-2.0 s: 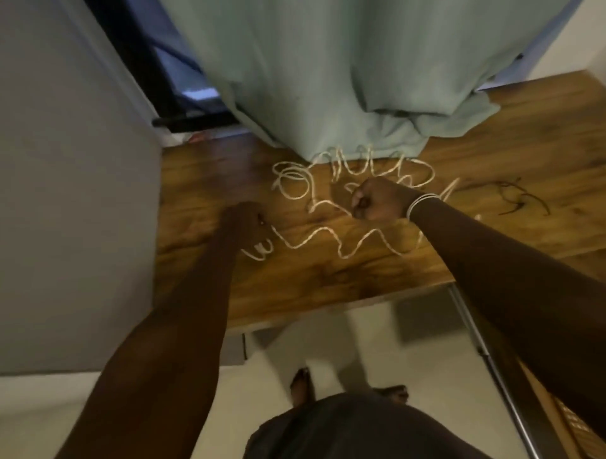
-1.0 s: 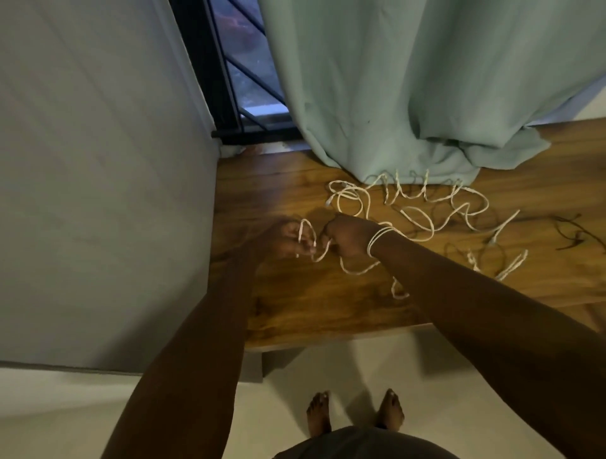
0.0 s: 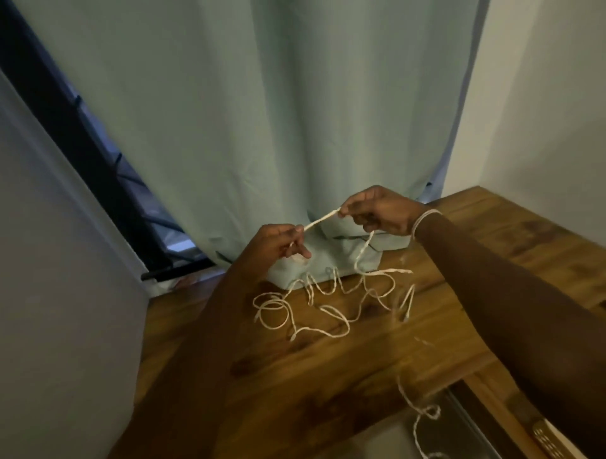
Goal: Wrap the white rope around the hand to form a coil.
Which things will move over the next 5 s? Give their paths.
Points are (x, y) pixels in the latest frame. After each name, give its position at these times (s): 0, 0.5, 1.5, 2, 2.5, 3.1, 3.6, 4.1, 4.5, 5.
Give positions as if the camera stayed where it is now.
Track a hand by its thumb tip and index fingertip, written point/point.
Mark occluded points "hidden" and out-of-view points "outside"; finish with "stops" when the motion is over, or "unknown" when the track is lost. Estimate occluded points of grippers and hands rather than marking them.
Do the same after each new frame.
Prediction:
white braided rope: (363, 251) (422, 263) (446, 154) (350, 103) (343, 97) (365, 99) (354, 77) (365, 104) (361, 126) (362, 138)
left hand: (299, 226)/(299, 246) (362, 116)/(372, 107) (418, 67)/(433, 73) (325, 54)/(353, 52) (332, 45)/(345, 49) (371, 79)/(381, 97) (353, 32)/(366, 38) (374, 95)/(377, 110) (369, 105)/(383, 121) (368, 105)/(378, 116)
right hand: (344, 214)/(339, 218) (367, 179)/(358, 185) (417, 76)/(411, 86) (358, 133)/(351, 149) (361, 146)/(361, 161) (381, 77)/(379, 71) (352, 143)/(343, 142) (386, 96)/(383, 104) (383, 103)/(386, 110) (390, 223)/(387, 218)

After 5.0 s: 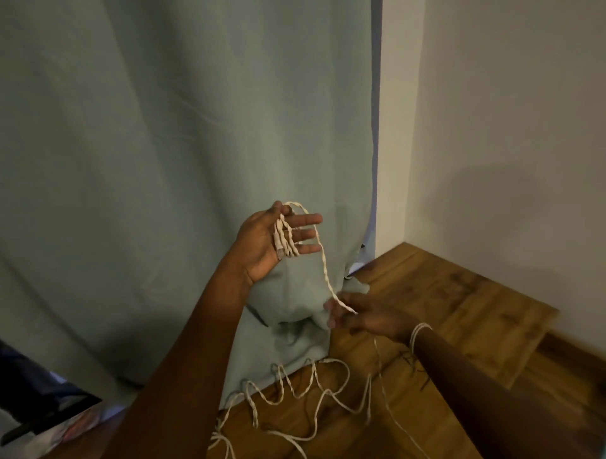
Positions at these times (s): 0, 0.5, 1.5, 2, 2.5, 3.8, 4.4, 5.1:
white braided rope: (287, 235) (267, 212) (287, 222) (246, 204) (277, 226) (237, 200) (229, 212) (229, 205)
left hand: (287, 205)/(298, 217) (255, 183)/(263, 190) (282, 201)/(293, 217) (238, 172)/(253, 186) (288, 215)/(298, 234) (206, 167)/(220, 187) (206, 179)/(217, 200) (199, 175)/(211, 194)
right hand: (331, 323)/(328, 313) (318, 417)/(326, 429) (334, 117)/(339, 138) (265, 258)/(258, 256) (317, 161)/(296, 215) (299, 242)/(307, 226) (348, 199)/(327, 191) (302, 221)/(298, 227)

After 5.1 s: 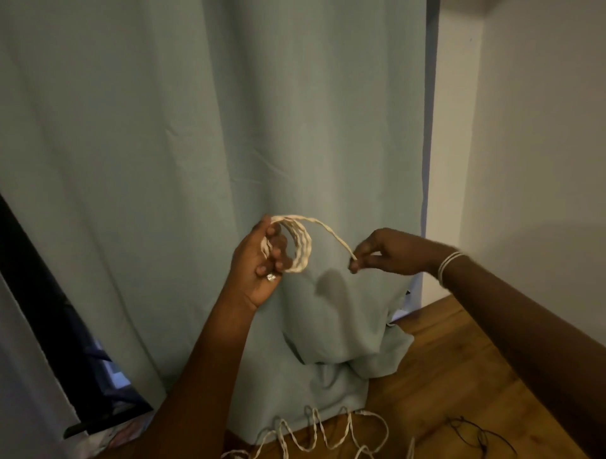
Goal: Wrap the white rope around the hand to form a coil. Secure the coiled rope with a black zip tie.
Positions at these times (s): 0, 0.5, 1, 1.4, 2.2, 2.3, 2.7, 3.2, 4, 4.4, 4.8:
white braided rope: (289, 244) (291, 233) (337, 259) (346, 269) (388, 315) (397, 325) (407, 360) (402, 365) (403, 372) (404, 374) (393, 369)
black zip tie: (470, 441) (470, 441) (470, 441) (470, 441) (470, 441) (470, 441) (470, 441) (473, 430) (433, 379) (420, 339) (405, 320)
left hand: (268, 217)/(276, 234) (313, 240)/(322, 244) (325, 231)/(334, 261) (327, 243)/(347, 257) (373, 293)/(383, 306) (384, 302)/(392, 316) (393, 337)/(399, 352) (387, 341)/(393, 355) (392, 345)/(399, 359) (395, 349)/(401, 363) (384, 342)/(390, 357)
right hand: (352, 264)/(347, 269) (324, 276)/(322, 272) (346, 223)/(330, 245) (344, 232)/(346, 251) (393, 284)/(385, 310) (408, 297)/(403, 319) (476, 408)/(473, 410) (466, 420)/(459, 417) (450, 388)/(446, 381) (434, 352)/(426, 344) (410, 345)/(408, 347)

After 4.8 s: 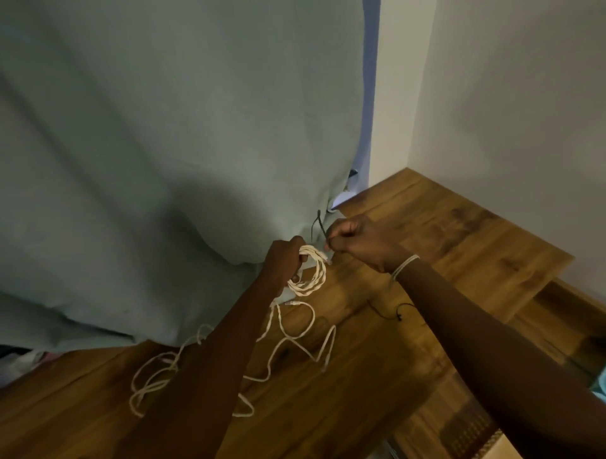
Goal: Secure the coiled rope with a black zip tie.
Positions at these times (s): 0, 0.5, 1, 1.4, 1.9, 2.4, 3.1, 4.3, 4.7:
white braided rope: (308, 271) (273, 274) (247, 272) (244, 255) (243, 247) (248, 245) (255, 261) (268, 243) (270, 219)
black zip tie: (319, 218) (275, 232) (241, 281) (238, 289) (243, 272) (247, 243) (247, 232) (275, 224) (279, 209)
left hand: (300, 242)/(304, 260) (262, 252)/(269, 263) (241, 247)/(246, 260) (232, 232)/(239, 246) (230, 222)/(226, 235) (230, 217)/(247, 222) (244, 221)/(253, 209) (265, 193)/(270, 197) (255, 161)/(264, 164)
right hand: (327, 244)/(323, 247) (286, 260)/(279, 256) (273, 280)/(261, 285) (288, 288)/(275, 296) (275, 271)/(268, 281) (272, 253)/(266, 240) (263, 249)/(257, 239) (296, 176)/(287, 165) (294, 145)/(288, 136)

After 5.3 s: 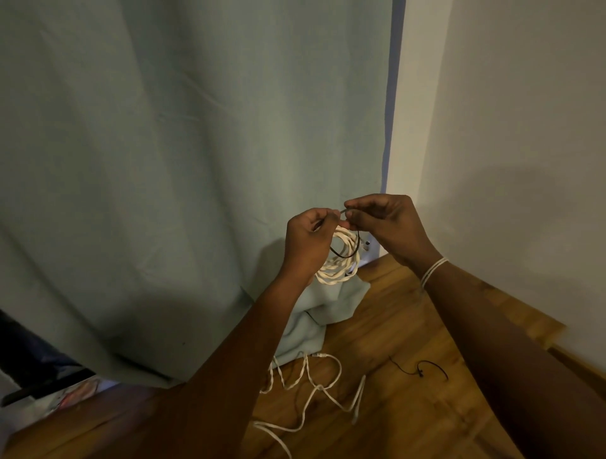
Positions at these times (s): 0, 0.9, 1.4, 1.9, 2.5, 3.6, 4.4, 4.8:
white braided rope: (338, 256) (339, 252) (338, 251) (336, 251) (335, 248) (343, 240) (342, 243) (337, 249)
black zip tie: (347, 256) (347, 250) (346, 248) (344, 247) (341, 240) (350, 233) (349, 237) (349, 246)
left hand: (334, 213)/(340, 215) (334, 207)/(344, 213) (332, 206)/(343, 212) (331, 207)/(341, 213) (328, 202)/(338, 208) (334, 191)/(346, 198) (334, 194)/(345, 201) (338, 199)/(345, 204)
right hand: (351, 213)/(346, 202) (354, 206)/(350, 196) (358, 203)/(355, 191) (353, 204)/(349, 193) (355, 197)/(343, 192) (358, 189)/(348, 178) (357, 192)/(349, 182) (350, 204)/(345, 192)

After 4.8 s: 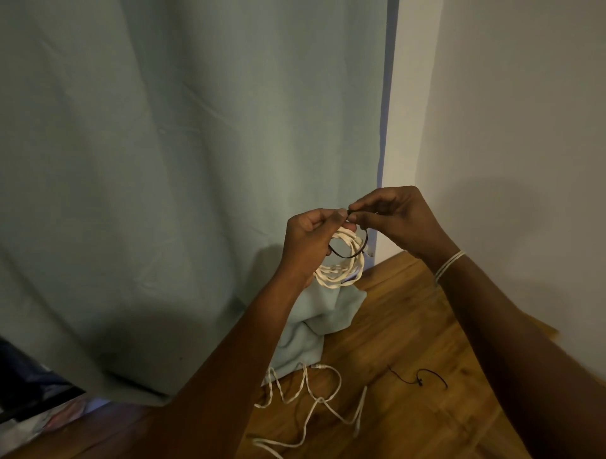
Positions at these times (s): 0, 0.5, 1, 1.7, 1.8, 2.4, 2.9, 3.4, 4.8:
white braided rope: (340, 258) (331, 265) (328, 274) (319, 286) (316, 286) (319, 277) (322, 291) (314, 271) (322, 292)
black zip tie: (351, 256) (351, 230) (367, 219) (339, 254) (344, 247) (341, 251) (333, 255) (313, 252) (337, 259)
left hand: (340, 209)/(346, 214) (341, 215)/(346, 219) (340, 242)/(346, 242) (338, 262)/(336, 262) (338, 261)/(335, 264) (336, 254)/(340, 254) (321, 260)/(328, 261) (322, 258)/(315, 243) (335, 268)/(336, 255)
right hand: (352, 214)/(347, 203) (373, 194)/(366, 197) (404, 162)/(397, 171) (340, 259)/(332, 232) (335, 262)/(333, 253) (341, 240)/(358, 260) (338, 246)/(344, 263) (323, 284)/(315, 270) (343, 247)/(340, 243)

